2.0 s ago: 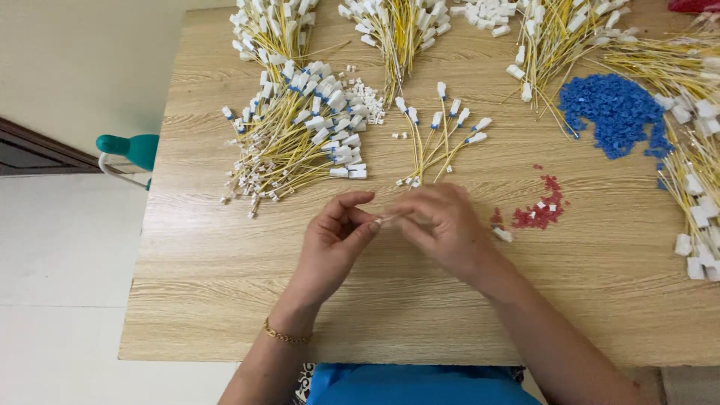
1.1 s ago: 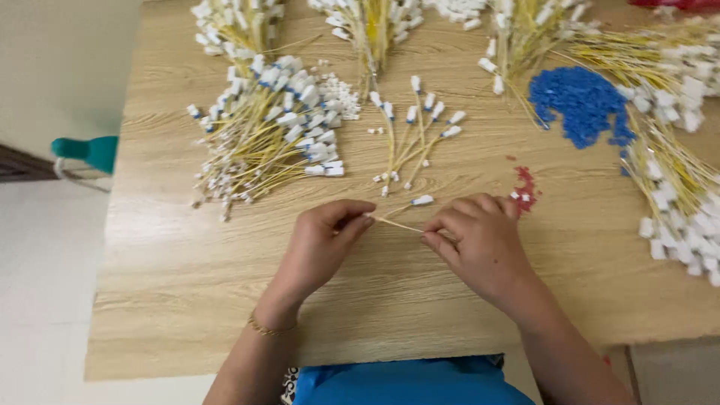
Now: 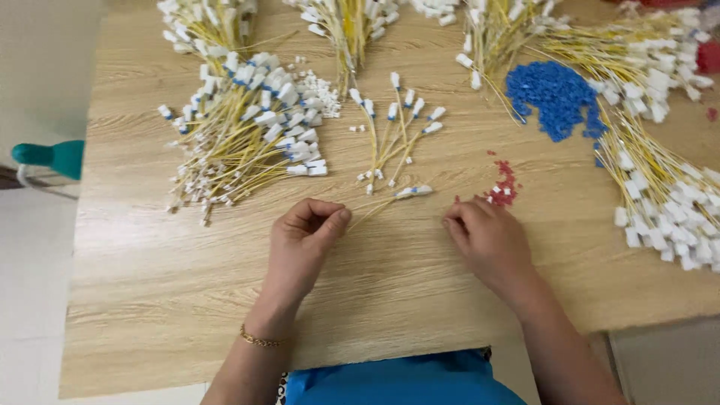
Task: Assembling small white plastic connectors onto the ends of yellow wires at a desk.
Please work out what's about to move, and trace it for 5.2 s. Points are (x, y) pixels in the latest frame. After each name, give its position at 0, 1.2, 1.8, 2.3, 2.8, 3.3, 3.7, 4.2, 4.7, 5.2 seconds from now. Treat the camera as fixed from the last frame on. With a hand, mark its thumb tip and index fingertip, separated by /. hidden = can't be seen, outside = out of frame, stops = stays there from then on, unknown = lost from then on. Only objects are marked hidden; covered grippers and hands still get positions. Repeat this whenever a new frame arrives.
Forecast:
yellow wire with white connectors: (385, 202) (361, 211) (359, 212) (358, 215) (359, 218) (357, 216) (357, 218) (356, 215) (355, 216) (356, 223)
left hand: (344, 215)/(343, 214) (343, 211)/(339, 193) stops
right hand: (446, 222)/(452, 219) (369, 215)/(367, 202) (362, 216)/(359, 206) (362, 220)/(359, 211) (361, 222)/(357, 214) (361, 220)/(356, 211) (360, 222)/(356, 214) (362, 221)/(361, 212) (362, 226)/(355, 216) (363, 224)/(354, 218)

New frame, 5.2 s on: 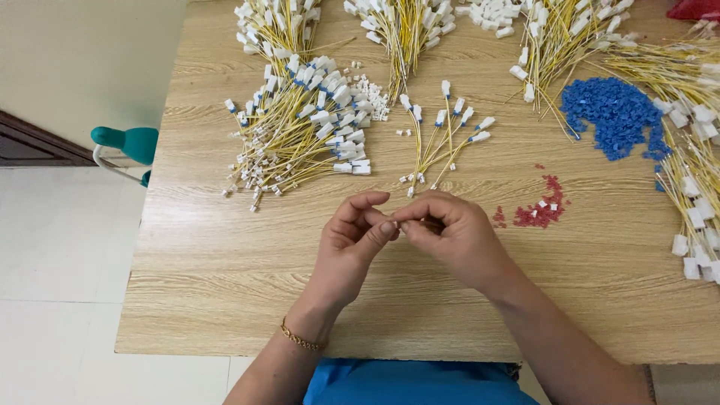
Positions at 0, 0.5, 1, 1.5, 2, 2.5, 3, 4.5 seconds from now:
yellow wire with white connectors: (399, 225) (412, 231) stops
yellow wire with white connectors: (419, 144) (419, 144) (420, 139) (415, 147) (393, 160) (395, 179) (414, 194) (425, 259)
left hand: (390, 226)/(388, 199) (357, 230)/(358, 221) (414, 189)/(397, 187) (376, 167)/(374, 152) (373, 188)/(374, 174) (379, 182)/(388, 173) (406, 198)/(413, 188) (422, 280)/(429, 263)
right hand: (408, 226)/(399, 219) (465, 203)/(463, 190) (520, 235)/(522, 224) (491, 228)/(499, 224) (474, 226)/(475, 219) (423, 203)/(419, 189) (425, 203)/(422, 192) (444, 290)/(438, 280)

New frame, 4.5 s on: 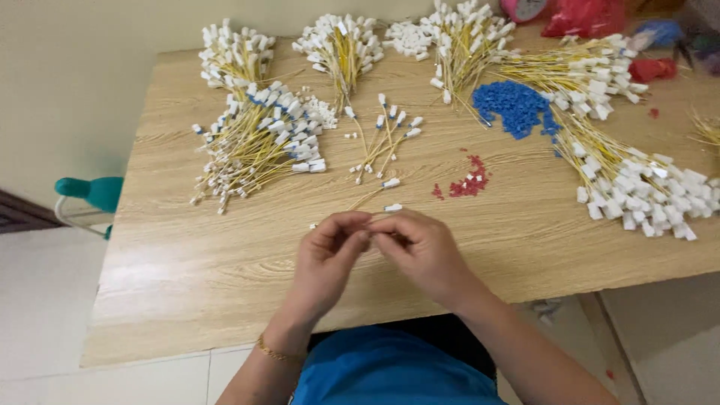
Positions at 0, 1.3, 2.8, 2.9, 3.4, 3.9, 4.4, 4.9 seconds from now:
yellow wire with white connectors: (369, 228) (360, 240) stops
yellow wire with white connectors: (384, 141) (384, 141) (370, 137) (370, 136) (374, 138) (374, 136) (363, 133) (367, 158)
left hand: (364, 234)/(368, 220) (359, 176)/(344, 166) (350, 143)/(347, 140) (350, 144)/(350, 140) (349, 145)/(349, 138) (348, 147)/(350, 142) (339, 146)/(343, 141) (346, 147)/(347, 141)
right hand: (380, 235)/(375, 227) (433, 176)/(444, 180) (406, 199)/(409, 193) (406, 198)/(409, 194) (408, 164)/(407, 162) (369, 149)/(366, 145) (381, 153)/(380, 147) (386, 152)/(387, 149)

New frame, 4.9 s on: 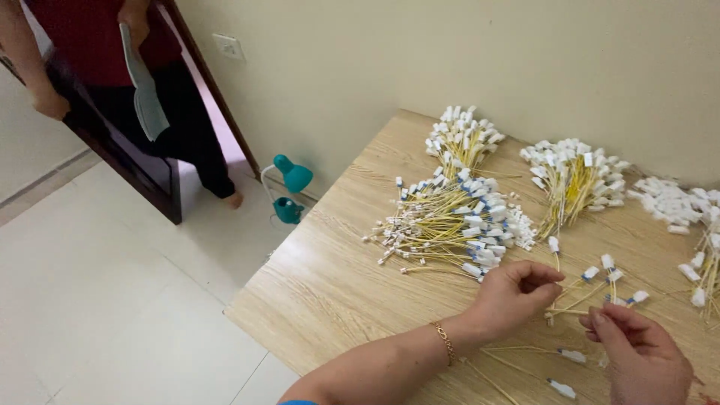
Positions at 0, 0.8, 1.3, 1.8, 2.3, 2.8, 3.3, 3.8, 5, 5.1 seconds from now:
yellow wire with white connectors: (576, 313) (587, 309) (581, 325) (577, 323) (524, 336) (542, 368) stops
yellow wire with white connectors: (664, 297) (664, 297) (664, 297) (664, 297) (664, 297) (664, 297) (658, 303) (632, 313) (652, 327) (649, 327)
left hand: (557, 288)/(560, 281) (570, 310)/(571, 285) (571, 321)/(578, 293) (569, 318)/(579, 289) (513, 336)/(526, 313) (534, 271)/(529, 263) (536, 259)/(535, 260) (551, 291)/(555, 284) (567, 317)/(572, 296) (566, 316)/(573, 296)
right hand: (601, 317)/(603, 314) (598, 321)/(606, 312) (584, 333)/(585, 320) (587, 337)/(583, 326) (534, 346)/(530, 333) (641, 389)/(637, 367) (680, 377)/(687, 381) (618, 333)/(618, 330) (581, 326)/(583, 316) (581, 325)/(584, 316)

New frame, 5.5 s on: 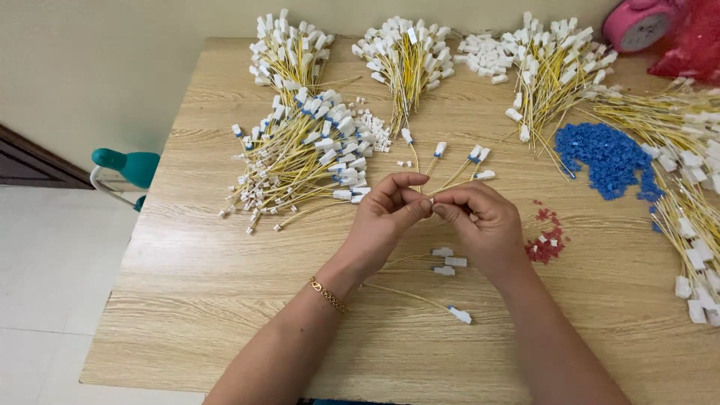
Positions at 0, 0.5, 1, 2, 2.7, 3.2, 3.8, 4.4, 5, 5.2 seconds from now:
yellow wire with white connectors: (432, 201) (433, 203) (435, 205) (431, 204) (434, 207) (436, 210) (421, 244) stops
yellow wire with white connectors: (469, 180) (469, 180) (469, 180) (469, 180) (469, 180) (469, 180) (469, 180) (469, 180) (452, 171) (437, 183)
left hand: (425, 203)/(426, 181) (424, 204)/(425, 182) (425, 207)/(428, 184) (424, 206)/(425, 179) (428, 206)/(430, 185) (432, 210)/(435, 181) (367, 244)/(374, 235) (421, 209)/(407, 195) (418, 177)/(414, 173) (419, 182)/(415, 180)
right hand: (438, 207)/(438, 200) (438, 211)/(437, 202) (440, 212)/(440, 204) (444, 216)/(437, 207) (442, 212)/(438, 204) (446, 213)/(441, 205) (555, 191)/(558, 185) (542, 190)/(546, 193) (478, 186)/(475, 179) (454, 190)/(449, 183)

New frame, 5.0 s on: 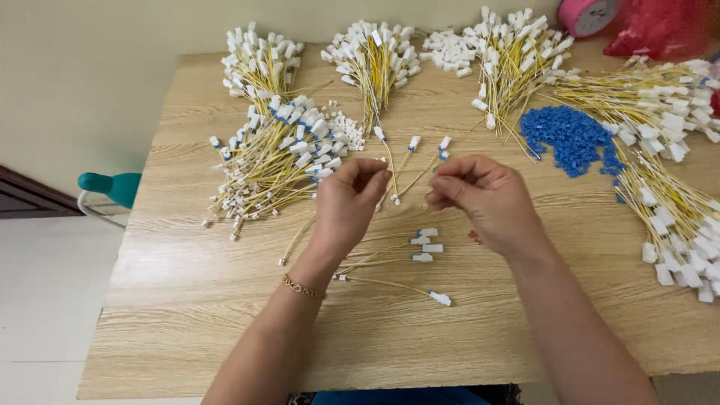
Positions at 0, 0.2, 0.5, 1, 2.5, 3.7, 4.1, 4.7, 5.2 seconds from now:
yellow wire with white connectors: (412, 166) (399, 179) (390, 179) (388, 183) (395, 194) (404, 232) stops
yellow wire with white connectors: (443, 171) (443, 171) (443, 171) (443, 171) (443, 171) (431, 212) (434, 205) (412, 202) (402, 202)
left hand: (387, 175)/(384, 172) (388, 180)/(384, 178) (379, 175)/(378, 177) (377, 182)/(373, 169) (387, 194)/(385, 171) (408, 251)/(400, 249) (401, 203)/(398, 199) (397, 203)/(400, 193) (395, 201)/(399, 195)
right hand: (445, 179)/(441, 173) (422, 185)/(417, 179) (410, 186)/(403, 181) (394, 190)/(393, 179) (401, 198)/(395, 192) (479, 246)/(485, 236) (473, 237)/(483, 237) (432, 202)/(430, 193) (409, 205)/(408, 195)

